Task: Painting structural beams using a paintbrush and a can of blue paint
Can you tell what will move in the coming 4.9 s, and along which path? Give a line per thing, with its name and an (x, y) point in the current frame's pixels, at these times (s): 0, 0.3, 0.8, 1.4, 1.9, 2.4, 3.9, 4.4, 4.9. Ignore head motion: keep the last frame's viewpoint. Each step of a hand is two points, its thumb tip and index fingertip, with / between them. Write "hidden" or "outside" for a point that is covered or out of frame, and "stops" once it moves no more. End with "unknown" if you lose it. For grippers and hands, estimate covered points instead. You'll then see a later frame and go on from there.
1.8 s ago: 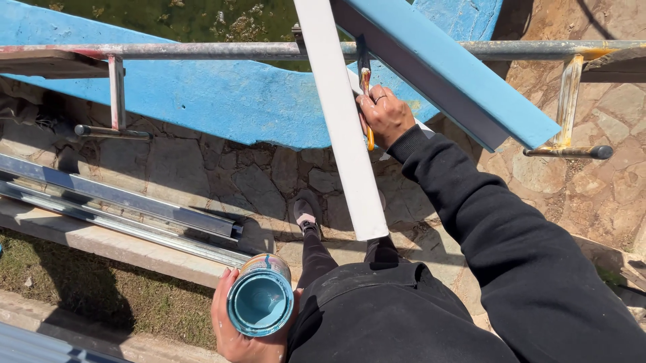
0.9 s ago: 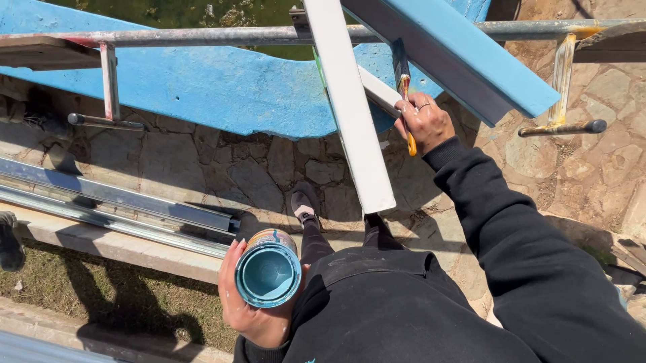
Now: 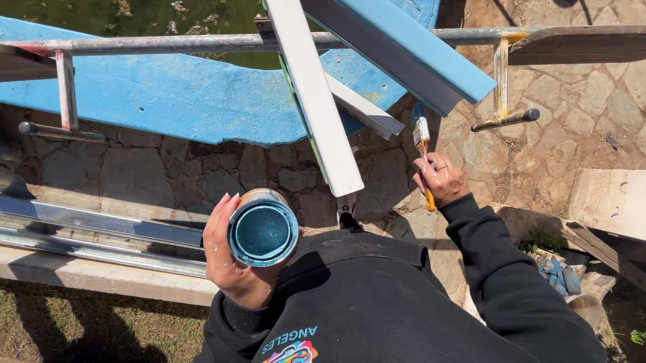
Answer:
open can of blue paint: (262, 231) (287, 237) (299, 290) outside outside outside (601, 357) (543, 356) (563, 282)
paintbrush with red and yellow handle: (423, 151) (458, 164) (442, 173) (482, 188) (559, 238) outside outside outside outside
left hand: (296, 229)/(231, 206) (323, 233)/(258, 216) (332, 273)/(267, 278) outside outside outside (624, 340)/(576, 359) (568, 340)/(516, 354) (585, 264)/(536, 276)
right hand: (427, 168)/(418, 162) (453, 180)/(452, 173) (443, 186)/(439, 182) (511, 185)/(496, 185) (604, 236)/(583, 239) outside outside outside outside

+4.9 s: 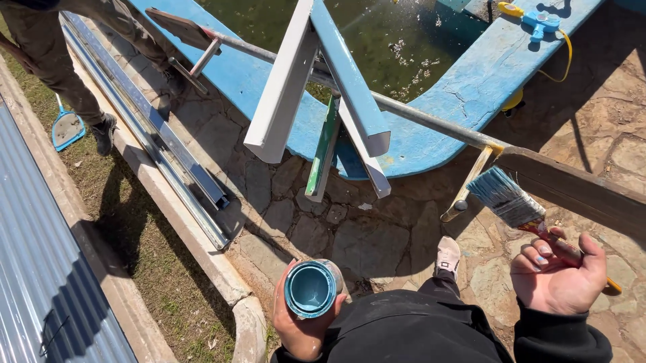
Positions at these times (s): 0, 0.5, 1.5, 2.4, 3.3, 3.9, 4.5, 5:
open can of blue paint: (312, 288) (419, 198) (465, 171) (334, 301) outside outside outside outside
paintbrush with red and yellow handle: (537, 226) (636, 147) (630, 60) (571, 188) outside outside outside outside
left hand: (344, 294)/(294, 266) (456, 204)/(398, 182) (499, 168)/(440, 159) (363, 301)/(308, 283) outside outside outside outside
right hand: (582, 234)/(554, 237) outside outside (614, 197)/(598, 200) unknown

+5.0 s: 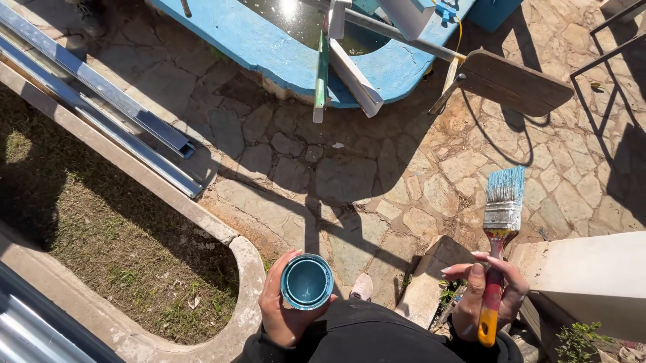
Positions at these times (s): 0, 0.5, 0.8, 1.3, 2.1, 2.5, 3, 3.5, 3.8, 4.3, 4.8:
open can of blue paint: (307, 282) (311, 264) (323, 214) (344, 131) (306, 48) (310, 47) (314, 42) (314, 38) (315, 37) (316, 36) (318, 31)
paintbrush with red and yellow handle: (498, 245) (481, 227) (456, 180) (421, 109) (399, 78) (401, 79) (403, 74) (401, 78) (402, 73) stops
left hand: (335, 296)/(295, 255) (338, 276)/(298, 240) (350, 221)/(310, 191) (367, 136)/(330, 118) (327, 55)/(297, 37) (328, 57)/(301, 35) (332, 52)/(306, 30) (332, 48)/(307, 26) (332, 47)/(307, 26) (334, 46)/(309, 24) (336, 40)/(310, 19)
right hand: (479, 266)/(493, 262) (470, 249)/(476, 242) (449, 196)/(452, 188) (418, 119)/(417, 111) (396, 86)/(397, 84) (401, 85)/(398, 84) (397, 83)/(397, 80) (396, 85)/(397, 82) (398, 78)/(398, 76) stops

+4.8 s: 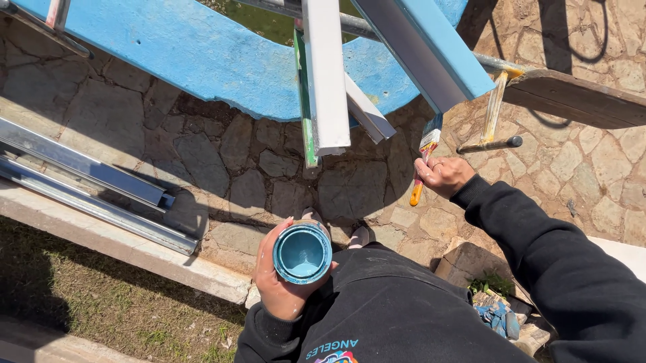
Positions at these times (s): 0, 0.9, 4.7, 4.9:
open can of blue paint: (303, 253) (344, 255) (166, 351) (147, 329)
paintbrush with red and yellow handle: (426, 156) (541, 191) (417, 160) (410, 155)
left hand: (334, 264)/(285, 225) (373, 265)/(327, 223) (188, 356)/(145, 312) (178, 328)/(126, 292)
right hand: (420, 163)/(423, 163) (547, 183)/(544, 188) (453, 127)/(428, 137) (432, 135)/(413, 150)

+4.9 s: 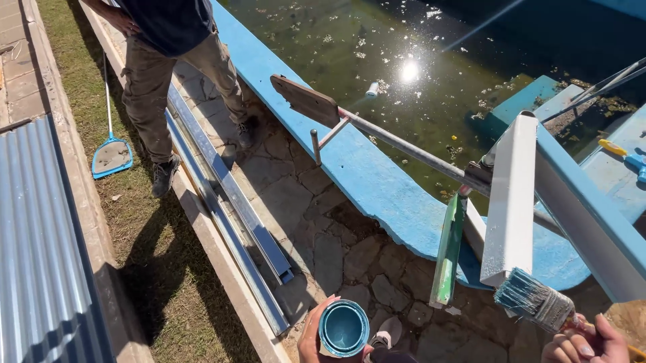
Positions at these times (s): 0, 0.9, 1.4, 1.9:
open can of blue paint: (344, 328) (379, 201) (358, 178) (341, 175)
paintbrush with red and yellow handle: (571, 323) (626, 284) (598, 300) (560, 309)
left hand: (373, 336)/(337, 296) (397, 218)/(378, 183) (367, 192)/(363, 162) (347, 191)/(347, 160)
right hand: (600, 312)/(576, 318) outside/(635, 299) (628, 304)/(604, 317) (590, 317)/(558, 329)

